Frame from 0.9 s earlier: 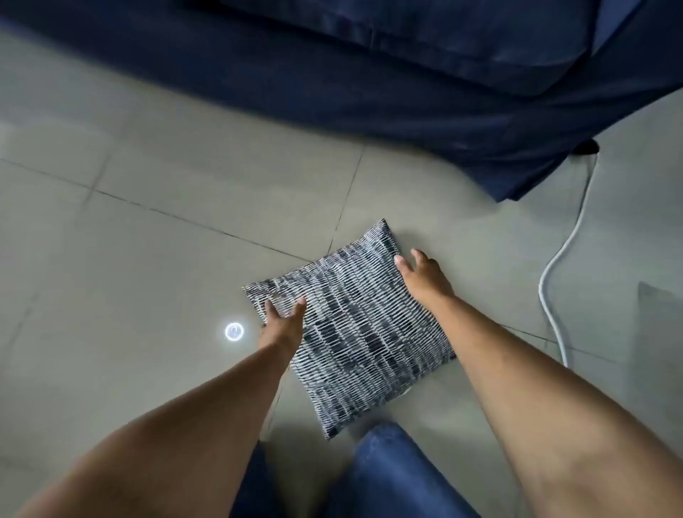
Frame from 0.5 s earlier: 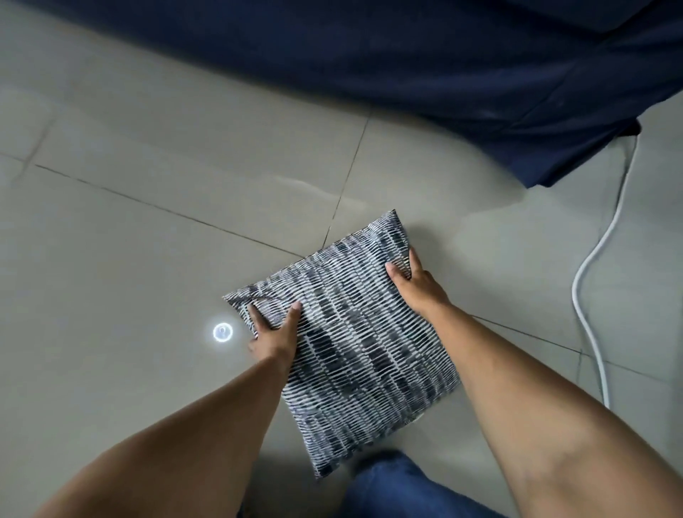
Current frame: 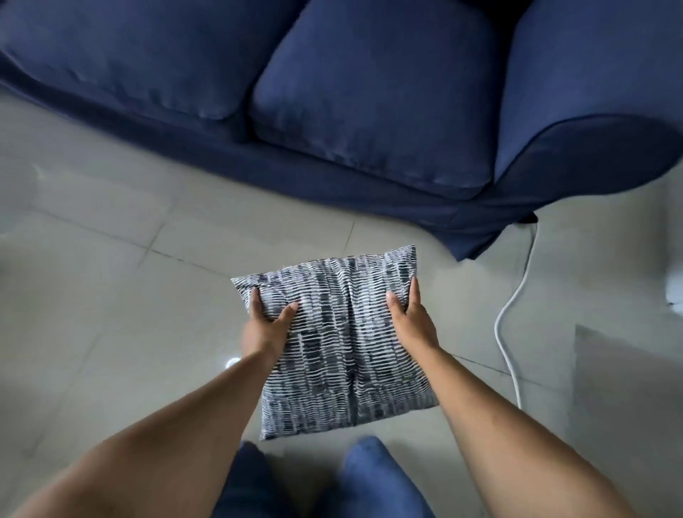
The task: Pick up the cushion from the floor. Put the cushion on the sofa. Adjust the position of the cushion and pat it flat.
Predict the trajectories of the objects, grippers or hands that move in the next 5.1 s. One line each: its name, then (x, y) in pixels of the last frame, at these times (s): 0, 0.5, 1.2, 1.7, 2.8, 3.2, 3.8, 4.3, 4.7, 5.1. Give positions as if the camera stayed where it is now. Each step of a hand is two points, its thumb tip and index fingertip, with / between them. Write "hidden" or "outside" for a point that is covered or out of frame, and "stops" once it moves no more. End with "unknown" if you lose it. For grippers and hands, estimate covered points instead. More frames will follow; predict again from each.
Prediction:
black and white patterned cushion: (337, 342) (311, 244) outside outside outside outside outside outside outside outside
left hand: (296, 300)/(256, 284) outside outside outside outside outside outside outside outside outside
right hand: (388, 290)/(413, 274) (593, 51)/(656, 36) outside outside outside outside outside outside outside outside

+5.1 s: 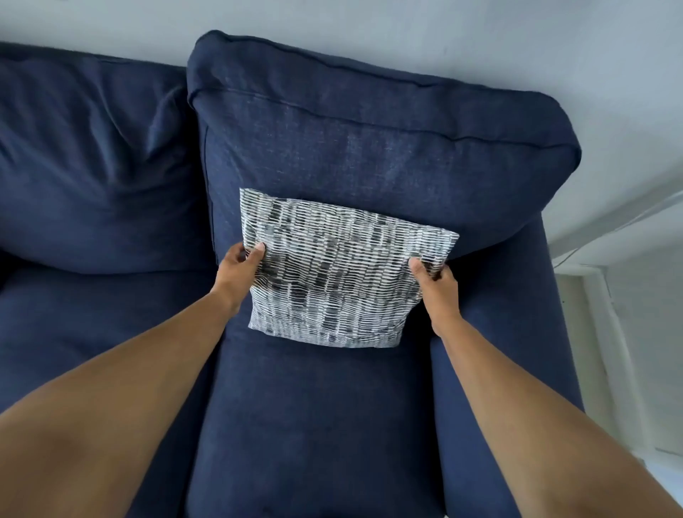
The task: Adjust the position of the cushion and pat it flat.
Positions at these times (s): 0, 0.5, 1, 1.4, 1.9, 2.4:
left hand: (263, 243)/(257, 243) (271, 290)/(263, 285) (278, 259)/(267, 250) (260, 228)/(256, 228) (252, 197)/(235, 198) (289, 237)/(271, 201)
right hand: (409, 260)/(417, 262) (394, 307)/(400, 300) (398, 292)/(407, 274) (423, 256)/(425, 254) (449, 226)/(453, 231) (390, 253)/(403, 223)

